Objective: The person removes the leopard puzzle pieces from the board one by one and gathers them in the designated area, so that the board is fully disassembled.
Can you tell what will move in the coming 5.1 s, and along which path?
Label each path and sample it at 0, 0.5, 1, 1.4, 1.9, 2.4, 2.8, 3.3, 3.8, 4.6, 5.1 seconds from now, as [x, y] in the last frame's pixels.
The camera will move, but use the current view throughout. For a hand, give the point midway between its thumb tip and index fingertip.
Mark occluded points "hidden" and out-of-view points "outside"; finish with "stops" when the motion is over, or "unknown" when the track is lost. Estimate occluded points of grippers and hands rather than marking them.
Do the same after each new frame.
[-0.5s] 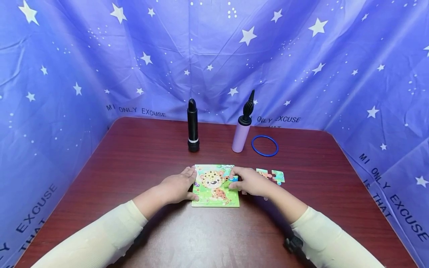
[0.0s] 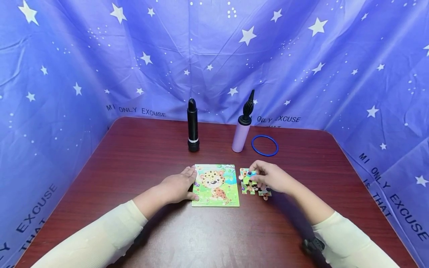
green and blue puzzle piece: [251, 177] [275, 182] [281, 189] stops
green corner puzzle piece: [201, 198] [201, 198] [201, 198] [201, 198] [201, 198] [201, 198] [201, 198] [201, 198] [202, 197] [204, 194] [227, 185]
right hand: [253, 177] [278, 181] [288, 188] [287, 189] [286, 188] [255, 179] [218, 189] [210, 198] [210, 198] [212, 194] [235, 183]

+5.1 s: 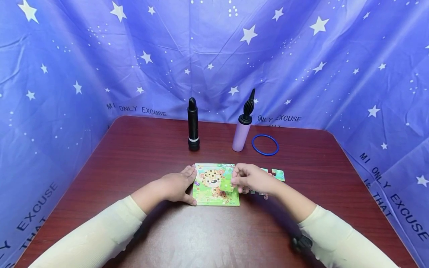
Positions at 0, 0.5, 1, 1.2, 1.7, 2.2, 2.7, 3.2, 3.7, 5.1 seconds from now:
green corner puzzle piece: [227, 185] [250, 199] [250, 202] stops
green and orange puzzle piece: [217, 198] [217, 198] [217, 198] [217, 198] [217, 198] [217, 198] [217, 197] [217, 196] [225, 191] [267, 204]
right hand: [236, 182] [257, 196] [258, 200] [258, 199] [254, 195] [224, 191] [222, 197] [222, 195] [234, 187] [274, 200]

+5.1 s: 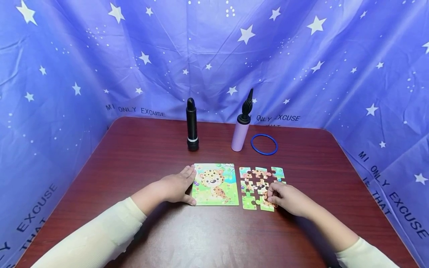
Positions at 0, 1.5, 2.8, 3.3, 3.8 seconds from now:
green corner puzzle piece: [231, 197] [231, 197] [234, 192] [267, 188] [285, 203]
right hand: [273, 200] [240, 188] [236, 186] [266, 184] [285, 196]

